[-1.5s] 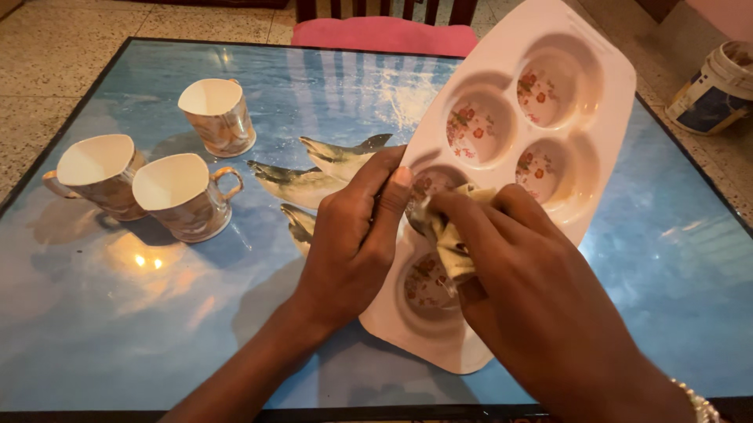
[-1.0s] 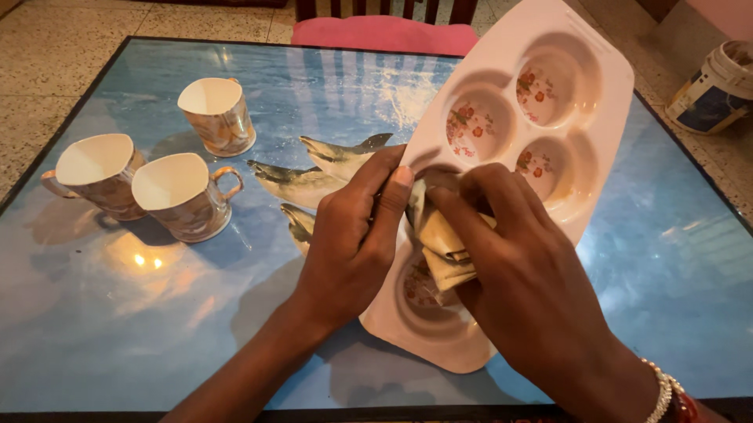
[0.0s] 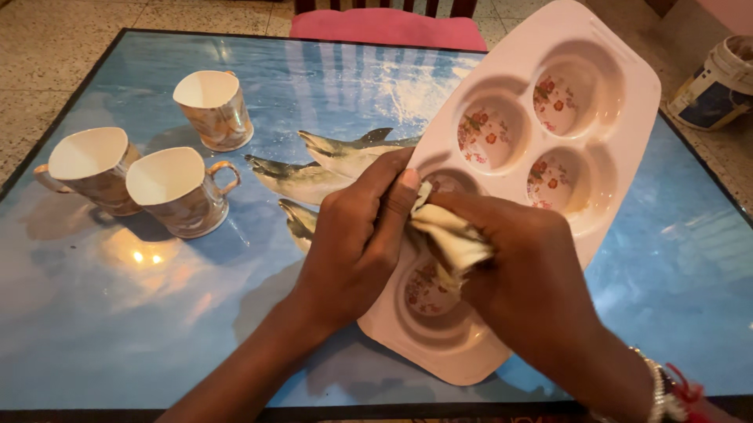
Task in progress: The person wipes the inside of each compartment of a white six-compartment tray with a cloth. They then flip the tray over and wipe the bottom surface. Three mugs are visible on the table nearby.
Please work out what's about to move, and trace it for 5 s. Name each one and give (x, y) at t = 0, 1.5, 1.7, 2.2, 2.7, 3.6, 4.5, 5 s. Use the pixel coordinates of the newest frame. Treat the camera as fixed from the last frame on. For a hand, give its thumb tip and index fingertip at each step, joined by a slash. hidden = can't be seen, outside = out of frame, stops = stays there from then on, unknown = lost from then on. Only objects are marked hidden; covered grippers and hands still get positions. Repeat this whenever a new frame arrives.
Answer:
white six-compartment tray: (512, 186) (491, 179) (493, 180) (497, 175) (482, 173) (464, 196) (452, 201) (450, 201)
beige wiping cloth: (451, 239) (435, 221) (434, 226) (445, 223) (428, 218) (538, 188) (483, 239) (480, 245)
left hand: (410, 177)/(426, 161) (398, 173)/(414, 153) (399, 173)/(412, 160) (395, 167)/(408, 146) (393, 165)/(404, 142) (406, 174)/(399, 150) (401, 207)/(392, 154) (400, 207)/(401, 151)
right hand: (456, 255)/(432, 191) (452, 262)/(445, 184) (455, 278)/(463, 215) (428, 244)/(422, 242) (429, 245)/(421, 170) (526, 194)/(517, 162) (491, 281)/(468, 211) (513, 285)/(464, 220)

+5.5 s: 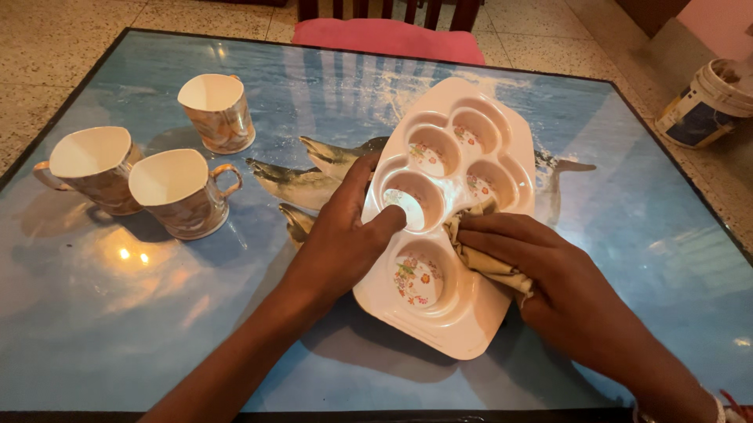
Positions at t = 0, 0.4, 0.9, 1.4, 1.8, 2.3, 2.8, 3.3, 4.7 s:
white six-compartment tray: (449, 208) (457, 212) (461, 213) (463, 195) (468, 195) (463, 194) (460, 195) (463, 196) (467, 197)
beige wiping cloth: (485, 255) (494, 259) (488, 257) (477, 248) (500, 258) (477, 258) (498, 261) (488, 270) (508, 260)
left hand: (401, 212)/(403, 159) (401, 213)/(409, 166) (405, 213)/(413, 167) (408, 203)/(411, 147) stops
right hand: (537, 293)/(462, 237) (539, 289)/(470, 259) (504, 297)/(462, 257) (506, 301)/(475, 220) (498, 275)/(474, 229) (503, 295)/(465, 222) (524, 293)/(471, 236) (508, 327)/(469, 250) (511, 288)/(489, 233)

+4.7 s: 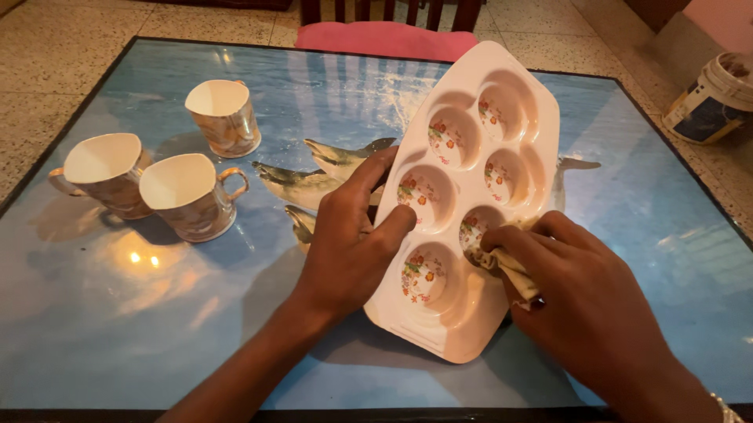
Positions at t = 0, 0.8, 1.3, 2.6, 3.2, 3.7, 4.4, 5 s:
white six-compartment tray: (467, 199) (464, 194) (463, 196) (472, 199) (478, 201) (479, 198) (478, 197) (481, 210)
beige wiping cloth: (509, 261) (502, 253) (502, 259) (507, 265) (497, 262) (499, 256) (529, 254) (587, 197)
left hand: (407, 208)/(412, 147) (407, 207)/(412, 142) (405, 206)/(410, 145) (411, 211)/(412, 147) (417, 216)/(426, 149) (415, 215)/(420, 151) (411, 219)/(418, 152) (415, 221)/(424, 158)
right hand: (513, 289)/(490, 234) (521, 289)/(469, 225) (494, 283)/(471, 225) (493, 273)/(471, 230) (495, 269)/(480, 224) (508, 286)/(501, 227) (515, 232)/(495, 222) (577, 196)/(595, 175)

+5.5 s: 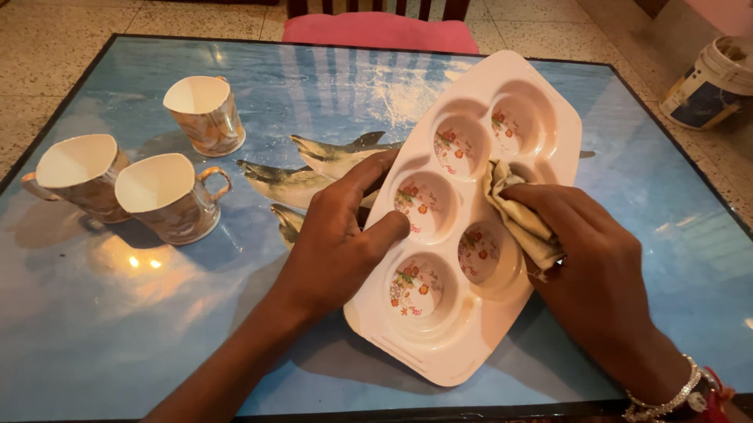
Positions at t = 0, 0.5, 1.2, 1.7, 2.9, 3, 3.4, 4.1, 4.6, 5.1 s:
white six-compartment tray: (468, 209) (461, 230) (449, 239) (448, 240) (454, 244) (454, 242) (453, 242) (458, 246) (463, 255) (462, 253)
beige wiping cloth: (520, 217) (505, 213) (496, 217) (507, 219) (511, 224) (512, 223) (514, 228) (507, 226) (523, 232) (537, 225)
left hand: (403, 220)/(412, 154) (396, 228)/(416, 171) (386, 228)/(396, 196) (387, 229)/(397, 193) (393, 230)/(397, 191) (391, 228)/(395, 190) (390, 228)/(394, 189) (395, 230)/(399, 194) stops
right hand: (521, 242)/(515, 190) (517, 258)/(501, 197) (529, 255)/(490, 201) (521, 250)/(488, 207) (531, 268)/(511, 205) (521, 262)/(506, 206) (521, 266)/(495, 208) (524, 250)/(543, 247) (538, 245)/(569, 264) (568, 207)/(553, 221)

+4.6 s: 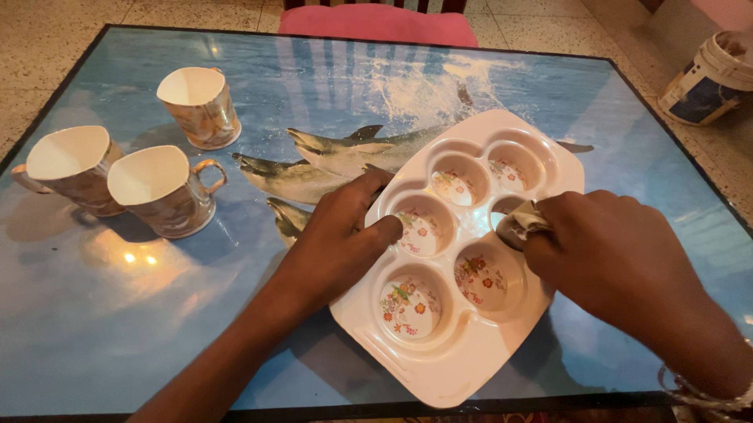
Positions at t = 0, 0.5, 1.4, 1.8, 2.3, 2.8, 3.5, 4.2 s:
beige wiping cloth: (522, 222) (536, 215) (505, 218) (507, 221) (517, 216) (516, 221) (525, 221) (518, 217)
right hand: (537, 234)/(568, 253) (567, 197)/(552, 211) (524, 254)/(506, 210) (526, 249)/(506, 215) (519, 220)/(511, 213) (518, 237)/(508, 202) (536, 223)/(516, 212) (520, 231)/(513, 206)

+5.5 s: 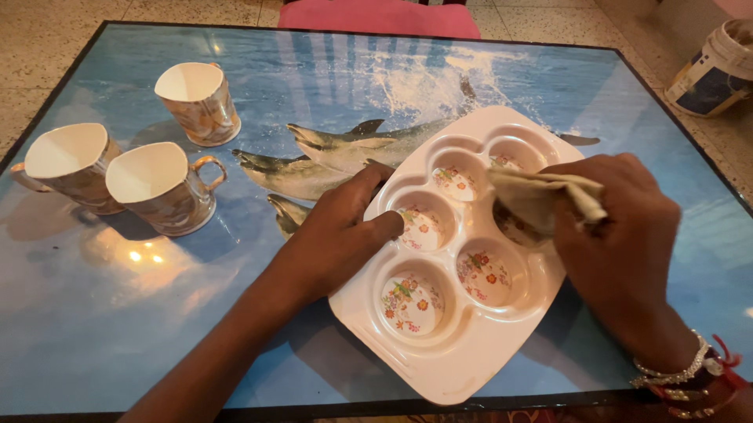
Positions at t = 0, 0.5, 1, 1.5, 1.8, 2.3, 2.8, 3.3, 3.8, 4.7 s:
beige wiping cloth: (541, 197) (530, 215) (523, 213) (550, 195) (521, 216) (530, 219) (532, 241) (522, 223) stops
right hand: (563, 196)/(549, 173) (542, 208)/(530, 207) (534, 224)/(512, 203) (569, 201)/(552, 176) (529, 225)/(517, 200) (540, 228)/(513, 211) (551, 259)/(521, 229) (549, 248)/(514, 206) (555, 242)/(509, 214) (544, 230)/(519, 216)

